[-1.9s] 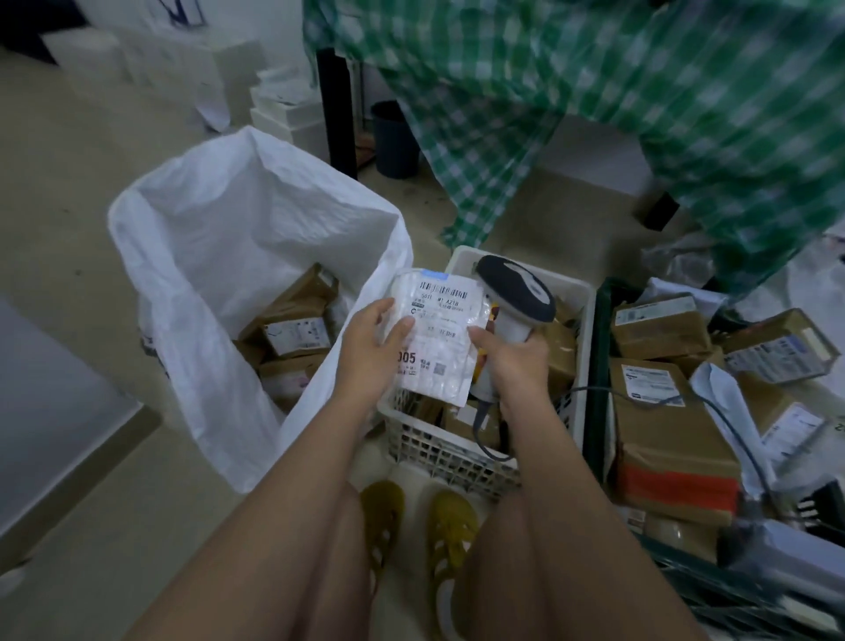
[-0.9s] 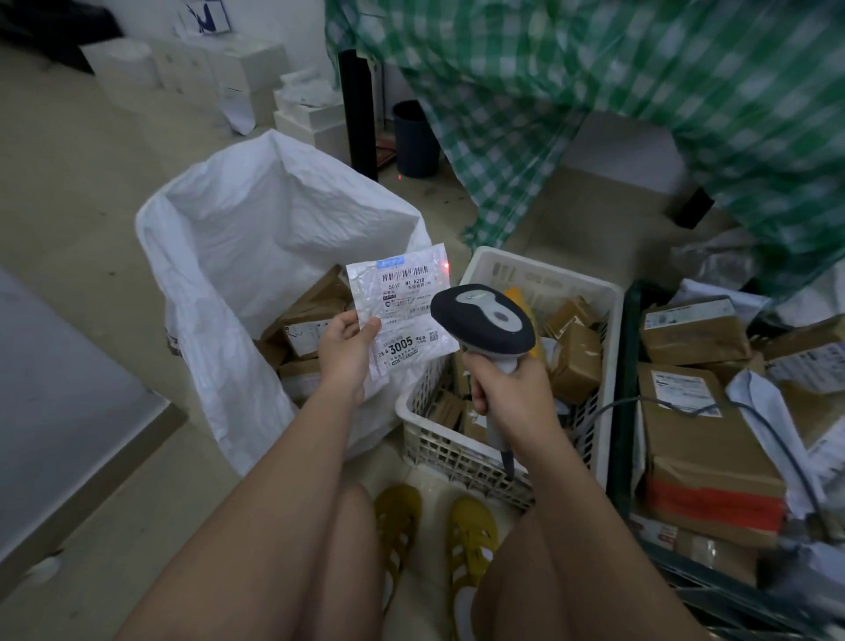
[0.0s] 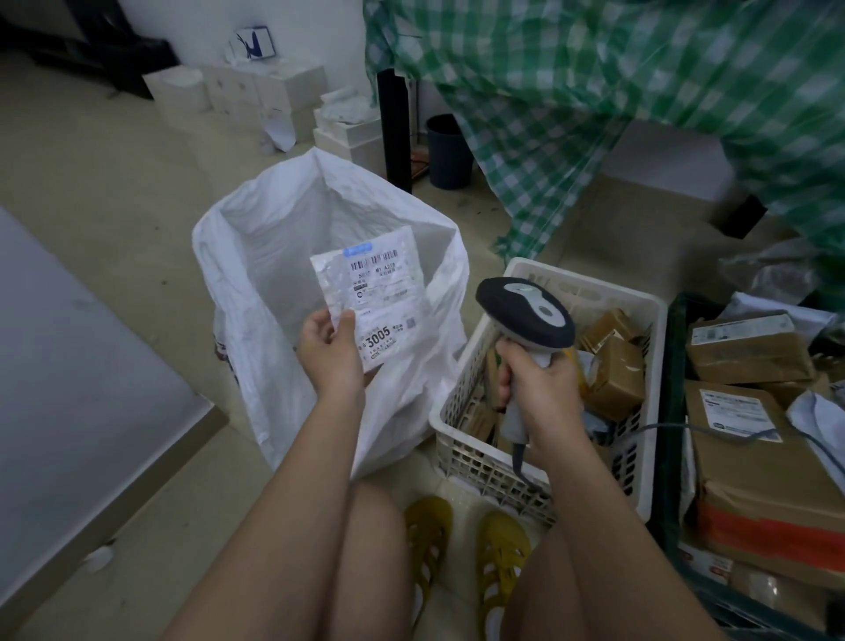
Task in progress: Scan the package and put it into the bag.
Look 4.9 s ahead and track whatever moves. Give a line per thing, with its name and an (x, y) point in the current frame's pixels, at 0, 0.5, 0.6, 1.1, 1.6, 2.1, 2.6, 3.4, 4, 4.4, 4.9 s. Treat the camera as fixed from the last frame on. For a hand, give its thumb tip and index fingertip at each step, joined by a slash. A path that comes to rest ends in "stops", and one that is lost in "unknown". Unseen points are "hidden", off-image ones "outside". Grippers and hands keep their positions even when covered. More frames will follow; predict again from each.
handheld barcode scanner: (526, 330) (524, 313) (536, 314) (641, 339) (640, 323) (637, 329) (648, 360) (603, 376) (614, 360) (612, 369) (587, 379)
white padded mailer: (371, 296) (357, 336) stops
orange and yellow box: (570, 359) (570, 359) (570, 359) (570, 359) (595, 312) (604, 303) (704, 469) (584, 531) (607, 454) (566, 432) (536, 419)
left hand: (350, 312)/(341, 310) (350, 293)/(311, 270) (368, 288)/(347, 260) (525, 325)/(523, 315) (582, 355)/(529, 338) (563, 339)/(535, 332) (509, 322)/(510, 350) (491, 355)/(458, 342) (522, 359)/(497, 327) (528, 358)/(516, 337) (536, 412)/(518, 374)
right hand: (499, 347)/(507, 364) (499, 329)/(508, 344) (513, 329)/(519, 343) (617, 342)/(618, 360) (620, 326)/(615, 336) (616, 336)/(615, 343) (596, 373)/(610, 371) (560, 367)/(583, 376) (558, 368)/(587, 359) (571, 374)/(592, 382) (541, 398)/(583, 394)

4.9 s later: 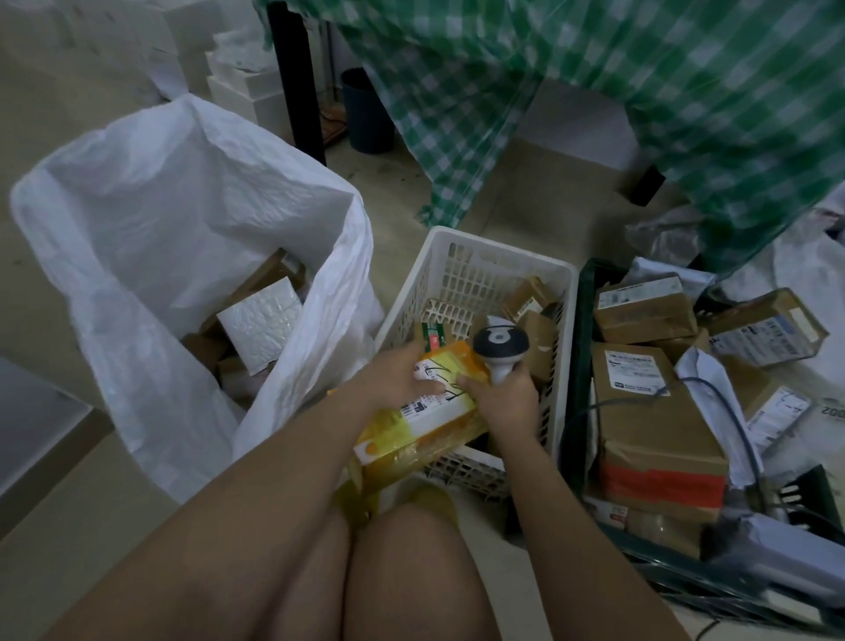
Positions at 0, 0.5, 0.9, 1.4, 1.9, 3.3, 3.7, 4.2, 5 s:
handheld barcode scanner: (500, 352) (480, 332) (439, 338) (480, 333) (510, 340) (516, 426) (522, 423) (503, 332) (400, 234)
orange and yellow box: (416, 416) (437, 406) (445, 399) (459, 392) (436, 363) (420, 357) (421, 358) (388, 335) (246, 215)
left hand: (451, 390)/(434, 351) (391, 453)/(397, 339) (398, 446)/(378, 333) (413, 380)/(384, 368) (433, 335)/(386, 294) (398, 335)/(370, 312) (399, 335)/(371, 313) (349, 326)/(299, 287) (248, 246)/(210, 228)
right hand: (456, 375)/(498, 366) (451, 367)/(481, 350) (412, 390)/(454, 346) (446, 378)/(487, 349) (457, 362)/(507, 344) (500, 455)/(511, 424) (503, 454)/(519, 425) (463, 357)/(478, 358) (379, 254)/(386, 253)

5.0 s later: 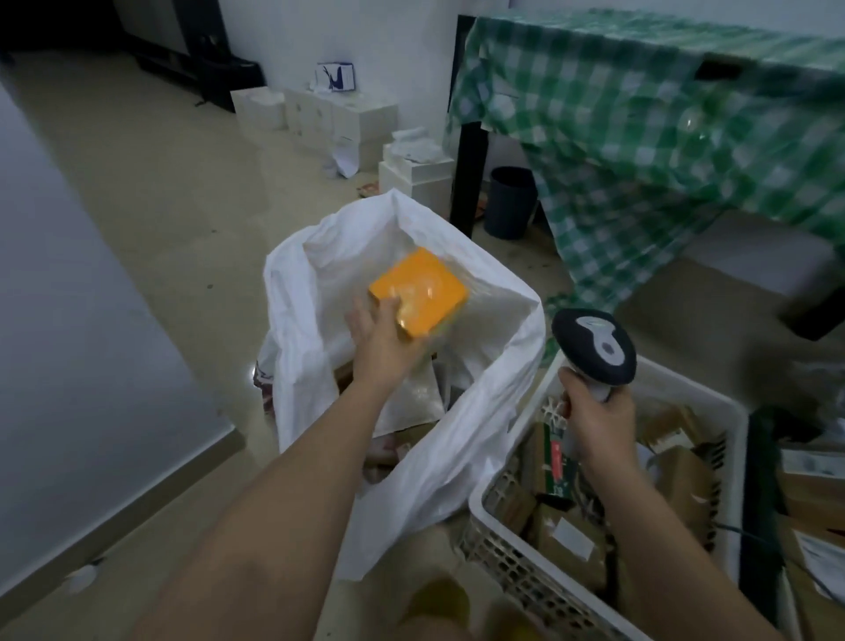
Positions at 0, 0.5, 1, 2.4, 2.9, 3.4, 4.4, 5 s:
handheld barcode scanner: (593, 357) (619, 392) (759, 497) (761, 472) (635, 508) (623, 518) (672, 540) (671, 548)
orange and yellow box: (419, 295) (466, 327) (472, 323) stops
brown box with red tape: (684, 486) (684, 486) (684, 486) (648, 437) (561, 549) (535, 543) (538, 462) (534, 462)
left hand: (431, 331)/(400, 308) (449, 352)/(452, 344) (631, 435)/(631, 429) (647, 476)/(639, 425) (495, 563)/(551, 518) (526, 512)/(500, 507) (543, 501)/(505, 441) (541, 502)/(500, 443)
right hand: (567, 371)/(573, 371) (592, 408)/(596, 426) (726, 505)/(723, 515) (731, 471)/(736, 469) (608, 519)/(623, 511) (595, 544)/(621, 527) (648, 562)/(675, 596) (650, 577)/(682, 615)

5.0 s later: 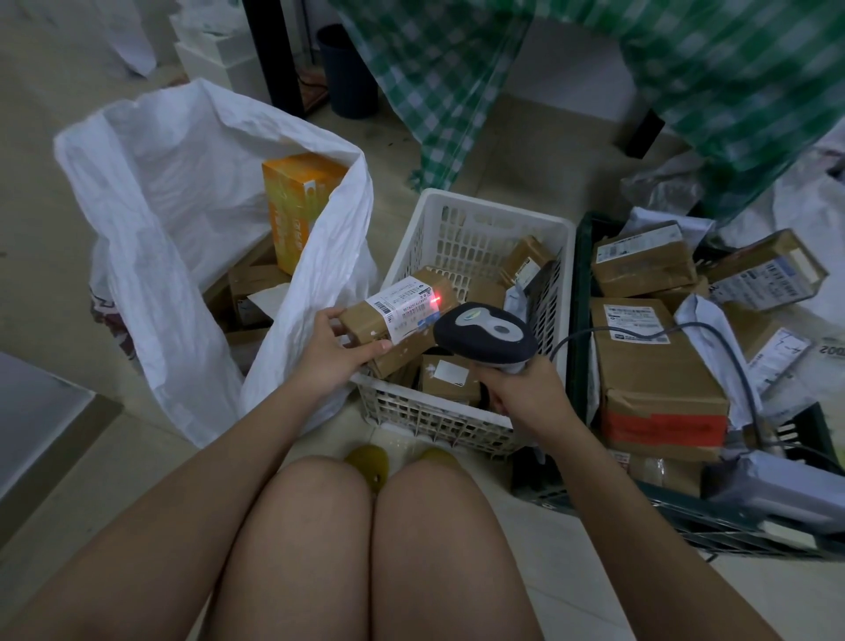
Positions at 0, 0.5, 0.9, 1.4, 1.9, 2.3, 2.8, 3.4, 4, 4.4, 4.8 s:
handheld barcode scanner: (486, 338) (487, 313) (429, 254) (482, 269) (509, 276) (513, 278) (513, 275) (473, 277) (493, 267) (495, 239) (480, 222)
brown box with red tape: (400, 320) (381, 285) (228, 194) (232, 280) stops
brown box marked 3-1: (449, 379) (449, 379) (449, 379) (449, 379) (450, 382) (454, 370) (423, 287) (382, 302) (403, 292) (408, 279) (398, 275)
left hand: (388, 344)/(347, 308) (362, 312)/(314, 280) (218, 220)/(138, 169) (344, 241)/(350, 222) (457, 380)/(456, 339) (453, 382)/(452, 331) (390, 280)/(361, 267) (354, 310)/(329, 297) (359, 289)/(347, 302) (379, 272)/(359, 257) (364, 276)/(349, 267)
right hand: (475, 367)/(497, 384) (466, 337)/(478, 355) (411, 275)/(422, 294) (464, 289)/(471, 305) (492, 289)/(495, 297) (494, 291)/(498, 298) (475, 283)/(503, 276) (431, 298)/(457, 286) (434, 276)/(475, 270) (439, 256)/(474, 248) (447, 233)/(469, 225)

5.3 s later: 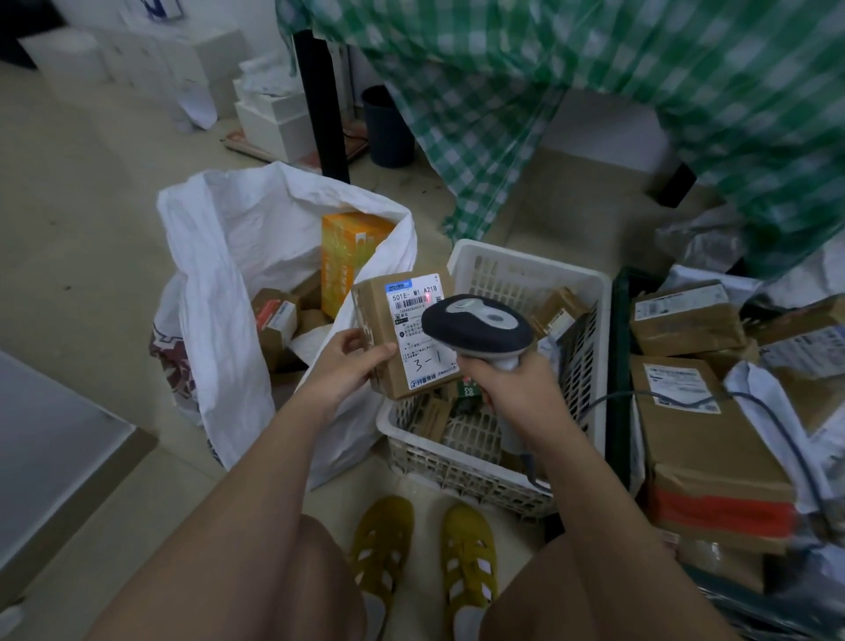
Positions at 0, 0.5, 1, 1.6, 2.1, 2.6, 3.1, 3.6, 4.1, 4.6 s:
handheld barcode scanner: (479, 333) (491, 320) (475, 291) (552, 316) (539, 315) (539, 313) (526, 334) (535, 313) (513, 318) (484, 329)
brown box marked 3-1: (409, 332) (387, 296) (312, 279) (302, 330) stops
brown box with green tape: (467, 394) (467, 394) (467, 394) (475, 358) (466, 352) (482, 327) (435, 377) (429, 355) (400, 381) (349, 330)
left hand: (397, 340)/(368, 328) (372, 312)/(344, 298) (320, 299)/(292, 265) (479, 340)/(466, 327) (496, 378)/(457, 344) (491, 346)/(450, 306) (398, 321)/(384, 329) (404, 401)/(381, 329) (392, 349)/(360, 327) (332, 308)/(299, 308)
right hand: (456, 355)/(469, 356) (470, 348)/(485, 367) (460, 309)/(461, 320) (540, 340)/(555, 347) (524, 330)/(531, 336) (516, 326)/(520, 333) (485, 345)/(509, 336) (480, 331)/(494, 321) (472, 309)/(478, 316) (439, 345)/(455, 338)

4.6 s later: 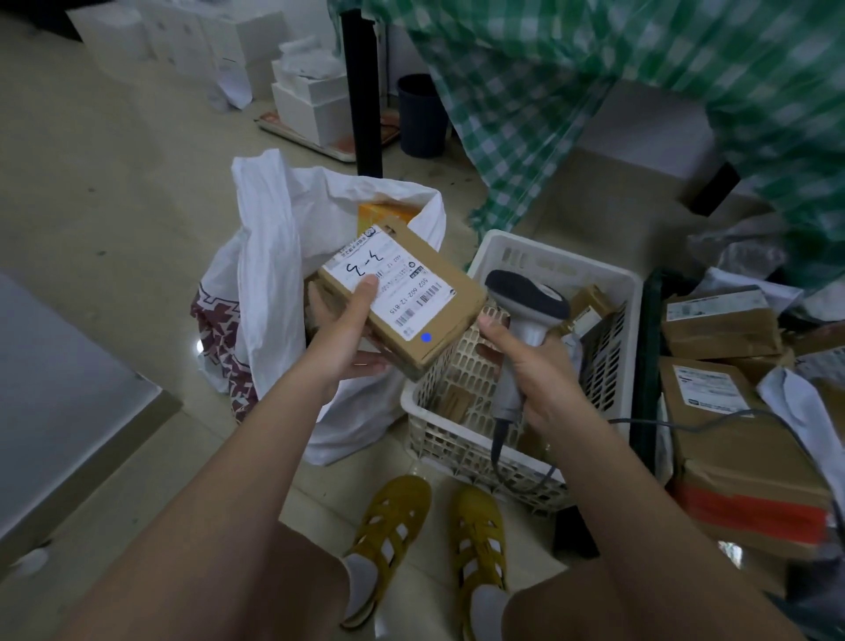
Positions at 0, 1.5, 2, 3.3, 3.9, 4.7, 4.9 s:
handheld barcode scanner: (527, 308) (509, 306) (500, 332) (480, 276) (467, 281) (573, 318) (557, 315)
brown box with green tape: (400, 293) (414, 315) (400, 307) (321, 212) (310, 283) (300, 289) (300, 289)
left hand: (377, 277)/(340, 277) (415, 346)/(399, 331) (404, 335)/(394, 322) (338, 242)/(262, 184) (319, 298)/(318, 277) (499, 387)/(482, 366) (481, 400)/(462, 369)
right hand: (479, 321)/(495, 316) (491, 318)/(500, 331) (475, 350)/(488, 364) (461, 293)/(469, 311) (450, 297)/(459, 313) (558, 335)/(560, 351) (545, 329)/(545, 344)

